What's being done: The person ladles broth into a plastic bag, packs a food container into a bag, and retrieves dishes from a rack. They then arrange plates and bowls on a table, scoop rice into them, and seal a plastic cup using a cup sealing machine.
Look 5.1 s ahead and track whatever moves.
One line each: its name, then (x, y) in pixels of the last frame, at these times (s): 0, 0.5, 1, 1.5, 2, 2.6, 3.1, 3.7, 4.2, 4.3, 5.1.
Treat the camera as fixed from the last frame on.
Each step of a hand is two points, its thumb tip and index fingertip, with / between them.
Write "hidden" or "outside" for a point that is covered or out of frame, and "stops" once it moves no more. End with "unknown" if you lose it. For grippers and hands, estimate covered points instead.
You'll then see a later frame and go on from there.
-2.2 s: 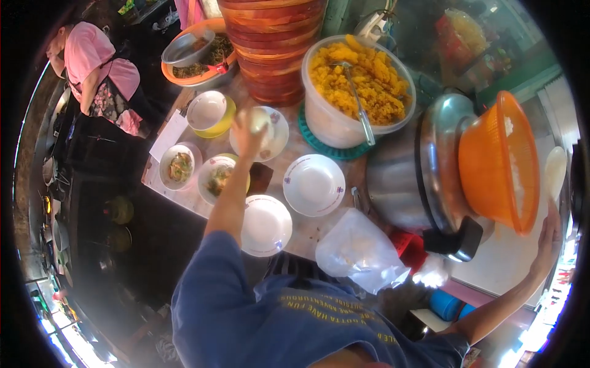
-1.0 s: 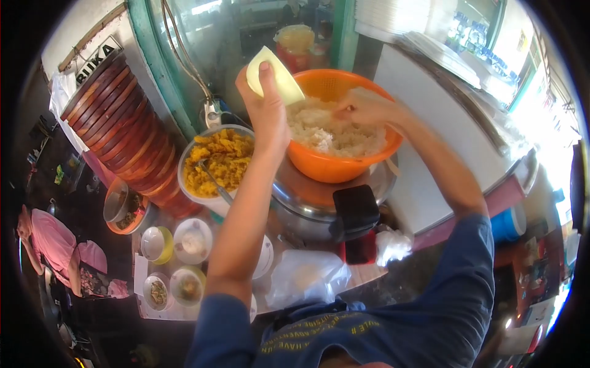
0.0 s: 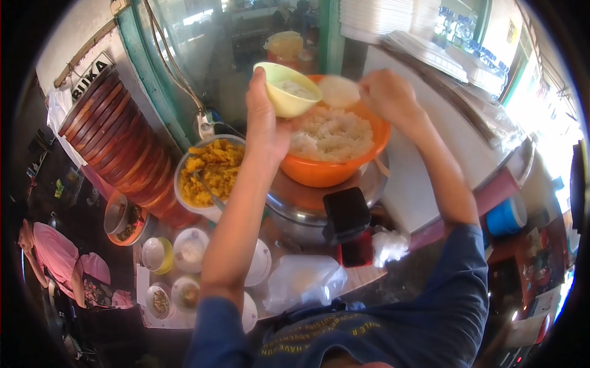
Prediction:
small pale yellow-green bowl: (289, 90) (275, 87) (279, 91) (309, 93) (314, 98) (282, 91) (285, 95) (304, 97) (305, 94) (309, 94) (304, 94)
white plastic rice paddle: (339, 91) (321, 127) (340, 101) (317, 78) (317, 90) (334, 110) (345, 79) (322, 70) (329, 76) (316, 88) (319, 93)
left hand: (257, 69)/(281, 75) (255, 74)/(250, 76) (259, 72)/(259, 78) (278, 75)/(305, 76) (283, 80)/(309, 81) (249, 82)/(269, 76) (251, 80)/(272, 77) (269, 82)/(300, 77) (273, 77)/(297, 72) (274, 77)/(297, 73) (268, 78)/(294, 74)
right hand: (367, 86)/(366, 84) (348, 126)/(350, 123) (369, 97)/(375, 103) (363, 86)/(356, 72) (352, 96)/(359, 97) (357, 107)/(359, 106) (373, 86)/(377, 92) (358, 78)/(356, 77) (355, 85)/(367, 92) (349, 95)/(363, 102) (357, 108)/(351, 103)

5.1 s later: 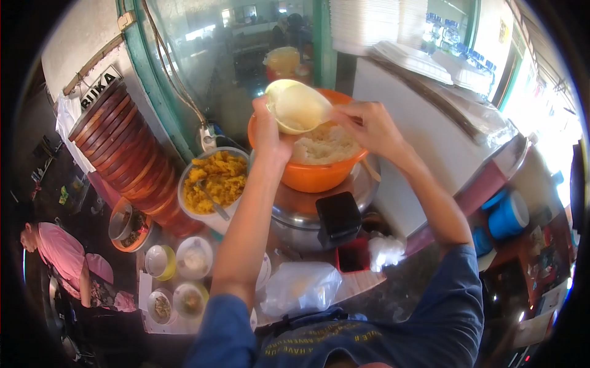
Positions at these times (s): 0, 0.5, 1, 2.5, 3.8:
small pale yellow-green bowl: (293, 108) (286, 101) (289, 104) (227, 271) (266, 101)
white plastic rice paddle: (304, 106) (318, 87) (314, 105) (326, 88) (344, 116)
left hand: (261, 94)/(285, 90) (266, 87)/(280, 86) (269, 88)/(278, 88) (210, 274)/(222, 262) (262, 93)/(246, 86)
right hand: (338, 118)/(334, 114) (348, 95)/(346, 89) (346, 105)/(342, 98) (354, 108)/(355, 95) (361, 110)/(363, 109)

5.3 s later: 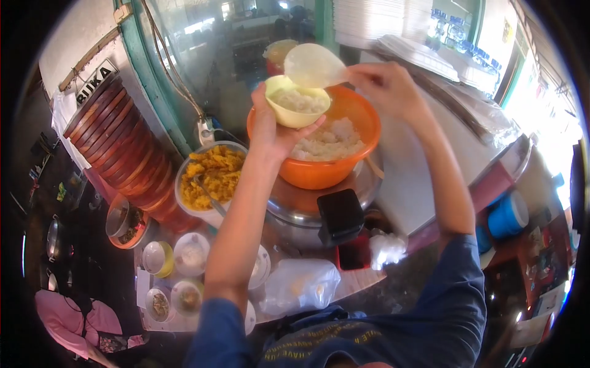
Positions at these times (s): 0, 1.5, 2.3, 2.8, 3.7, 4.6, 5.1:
small pale yellow-green bowl: (297, 102) (301, 103) (305, 101) (299, 99) (184, 263) (198, 302) (314, 122)
white plastic rice paddle: (315, 66) (307, 80) (310, 94) (315, 99) (317, 132) stops
left hand: (261, 81)/(295, 82) (269, 81)/(294, 81) (273, 85)/(298, 82) (269, 85)/(294, 79) (167, 287)/(180, 264) (212, 302)/(188, 297) (322, 130)/(299, 79)
right hand: (348, 81)/(345, 78) (348, 91)/(343, 86) (341, 95)/(346, 97) (348, 100)/(354, 104) (357, 120)/(351, 106) (371, 197)/(363, 178) (411, 232)/(404, 218)

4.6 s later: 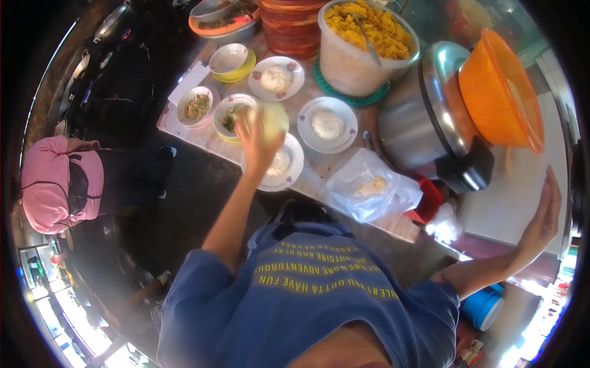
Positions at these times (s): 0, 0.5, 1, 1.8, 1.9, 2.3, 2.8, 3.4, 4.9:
small pale yellow-green bowl: (269, 121) (545, 103) (540, 126) hidden hidden hidden hidden hidden hidden
clear plastic cup with milky drink: hidden hidden hidden (466, 359) (466, 359) (466, 359) (466, 359) (467, 360) outside
right hand: (547, 187)/(549, 171) (535, 235)/(539, 222) (475, 229)/(479, 222) (388, 338)/(372, 336) (383, 351)/(372, 348) outside outside outside unknown

